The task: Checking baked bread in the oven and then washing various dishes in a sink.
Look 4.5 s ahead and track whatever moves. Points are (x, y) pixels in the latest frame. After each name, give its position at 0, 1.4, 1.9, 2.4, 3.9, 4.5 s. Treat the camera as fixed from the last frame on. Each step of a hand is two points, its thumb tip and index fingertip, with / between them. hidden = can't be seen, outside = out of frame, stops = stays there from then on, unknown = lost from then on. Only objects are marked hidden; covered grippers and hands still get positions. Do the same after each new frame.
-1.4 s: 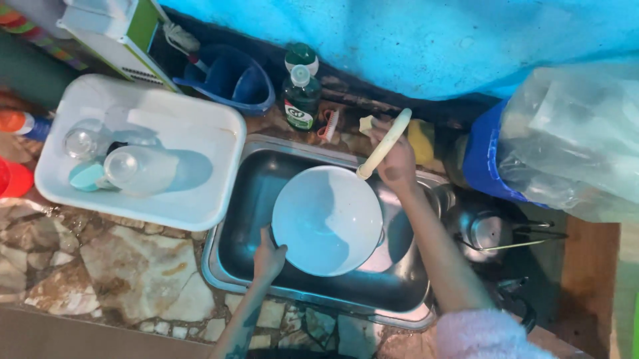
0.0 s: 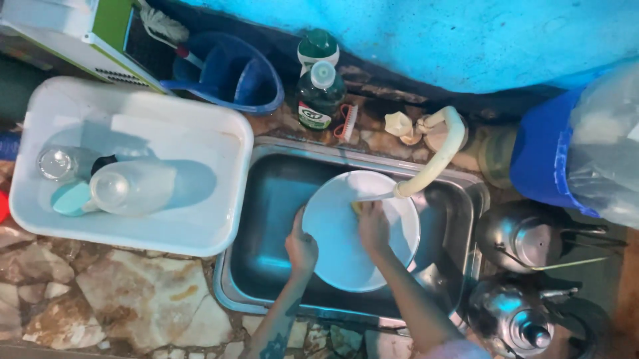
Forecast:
white bowl: (360, 230) (381, 237) (380, 236) (383, 235) (379, 238) (376, 233)
yellow scouring sponge: (358, 207) (343, 204) (342, 208) (341, 261) (334, 224) (341, 210)
left hand: (301, 236)/(301, 206) (328, 225)/(325, 209) (321, 201)/(339, 202) (340, 207)/(341, 190) (335, 249)/(330, 219) (329, 260)/(326, 228)
right hand: (357, 210)/(358, 205) (343, 207)/(350, 196) (342, 216)/(343, 208) (347, 262)/(343, 250) (342, 216)/(343, 213) (344, 217)/(344, 209)

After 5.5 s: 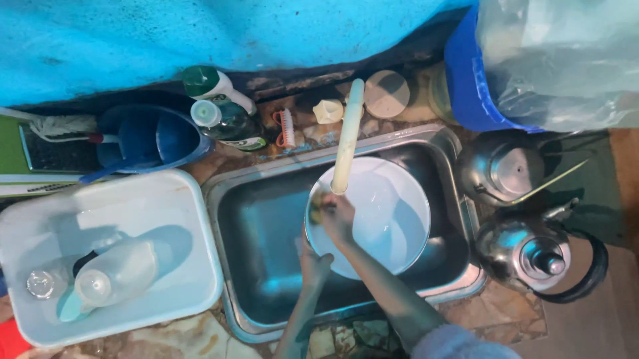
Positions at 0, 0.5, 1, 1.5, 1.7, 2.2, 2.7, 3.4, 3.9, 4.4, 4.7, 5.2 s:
yellow scouring sponge: (318, 206) (319, 204) (323, 200) (320, 201) (320, 225) (326, 229) (326, 241) (329, 230) (315, 220) (308, 244) (311, 241) (315, 224)
left hand: (327, 259)/(306, 223) (339, 264)/(312, 234) (317, 211)/(318, 186) (305, 201)/(316, 193) (304, 201)/(315, 192) (317, 212)/(315, 199) (313, 218)/(310, 206) (312, 221)/(307, 208) (321, 254)/(307, 225) (322, 249)/(305, 228) (327, 248)/(312, 227) (324, 255)/(302, 223)
right hand: (326, 207)/(325, 203) (326, 203)/(324, 200) (329, 202)/(326, 195) (328, 196)/(323, 191) (326, 211)/(319, 205) (331, 224)/(328, 225) (325, 228)/(322, 226) (329, 225)/(328, 225) (317, 212)/(316, 205) (309, 231)/(302, 225) (313, 231)/(305, 226) (324, 201)/(320, 199)

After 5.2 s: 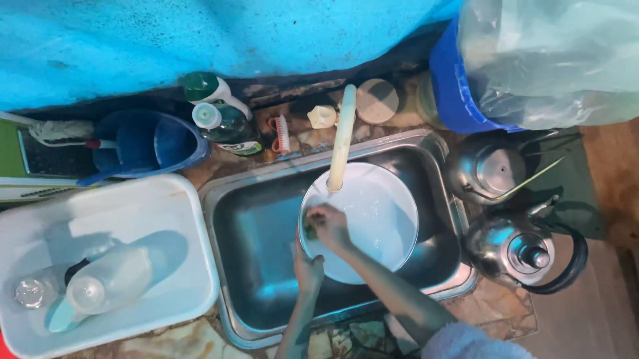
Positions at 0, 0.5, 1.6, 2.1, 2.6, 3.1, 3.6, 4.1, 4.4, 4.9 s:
white bowl: (358, 222) (357, 221) (354, 225) (353, 225) (355, 223) (354, 218) (354, 216) (355, 227) (347, 222) (346, 234)
yellow scouring sponge: (310, 225) (322, 229) (341, 232) (351, 233) (338, 242) (355, 197) (310, 233) (342, 287) (387, 221) (332, 176)
left hand: (319, 256)/(297, 224) (314, 252)/(295, 225) (300, 218)/(295, 204) (300, 212)/(297, 197) (301, 214)/(300, 195) (302, 220)/(298, 203) (295, 223)/(300, 216) (300, 219)/(294, 200) (294, 227)/(289, 207) (295, 233)/(290, 218)
right hand: (318, 202)/(315, 200) (326, 227)/(321, 223) (343, 230)/(342, 230) (353, 234)/(352, 233) (335, 245)/(332, 244) (353, 209)/(353, 202) (316, 243)/(311, 226) (348, 300)/(339, 293) (395, 234)/(379, 228) (343, 194)/(338, 182)

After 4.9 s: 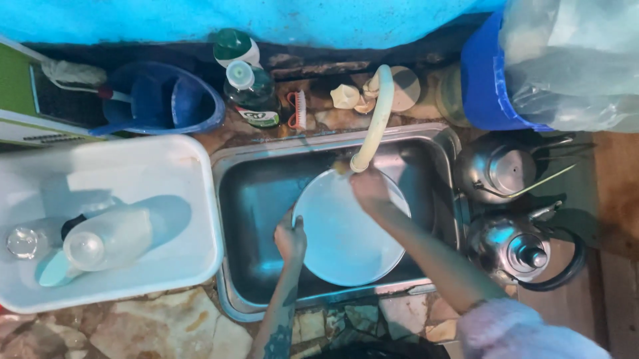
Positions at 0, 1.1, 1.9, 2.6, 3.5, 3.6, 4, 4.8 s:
white bowl: (351, 225) (354, 235) (354, 233) (356, 235) (355, 231) (354, 231) (340, 240) (348, 278)
yellow scouring sponge: (343, 167) (370, 176) (358, 169) (376, 182) (372, 173) (387, 187) (379, 243) (398, 218)
left hand: (300, 219)/(297, 203) (298, 211)/(299, 196) (326, 173)/(320, 175) (324, 180)/(319, 175) (322, 180)/(317, 175) (315, 184)/(310, 181) (284, 208)/(281, 205) (318, 199)/(292, 174)
right hand: (352, 185)/(349, 172) (369, 185)/(369, 180) (360, 184)/(357, 170) (370, 187)/(372, 177) (370, 189)/(376, 176) (380, 198)/(388, 190) (385, 233)/(390, 232) (419, 211)/(396, 202)

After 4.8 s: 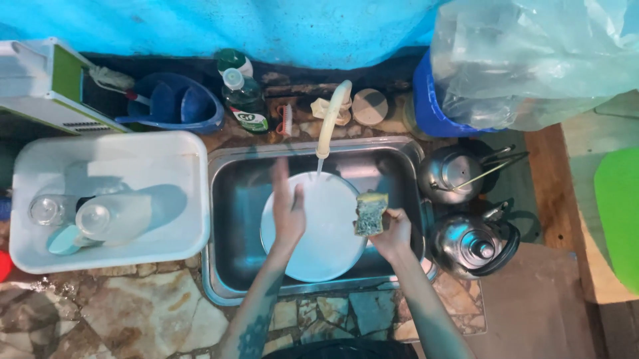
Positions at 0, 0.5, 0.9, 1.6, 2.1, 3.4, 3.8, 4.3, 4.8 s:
yellow scouring sponge: (370, 214) (342, 182) (337, 172) (331, 176) (332, 184) (324, 184) (327, 184) (327, 180) (329, 189)
left hand: (298, 188)/(277, 166) (342, 185)/(330, 162) (340, 177)/(321, 163) (334, 175)/(333, 172) (322, 180)/(325, 178) (303, 177)/(319, 169) (312, 178)/(324, 174) (316, 172)/(324, 164) (318, 172)/(323, 166)
right hand: (388, 209)/(369, 201) (344, 168)/(336, 162) (343, 176)/(336, 170) (344, 170)/(341, 163) (338, 166)/(340, 169) (343, 207)/(346, 191) (321, 171)/(326, 169) (330, 190)/(327, 179) (327, 172)/(328, 166)

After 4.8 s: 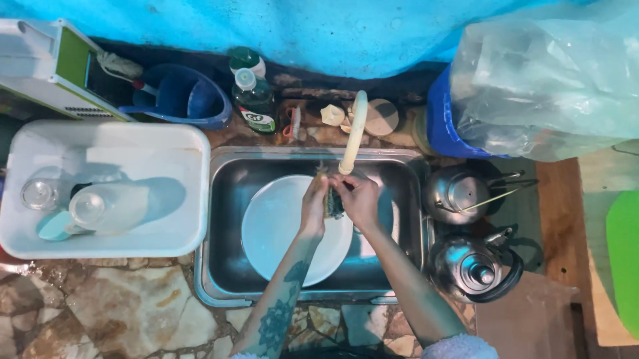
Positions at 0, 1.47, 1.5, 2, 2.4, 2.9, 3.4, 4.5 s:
yellow scouring sponge: (332, 197) (324, 185) (324, 185) (321, 188) (323, 184) (318, 184) (326, 189) (290, 223)
left hand: (322, 179)/(329, 173) (330, 177)/(319, 176) (332, 177)/(319, 176) (310, 179)/(305, 182) (330, 179)/(321, 174) (311, 178)/(317, 174) (322, 184)/(317, 179) (300, 223)/(293, 214)
right hand: (333, 181)/(334, 174) (337, 179)/(341, 172) (338, 180)/(341, 173) (340, 173)/(347, 174) (335, 180)/(342, 172) (339, 179)/(350, 175) (361, 181)/(366, 186) (457, 193)/(459, 166)

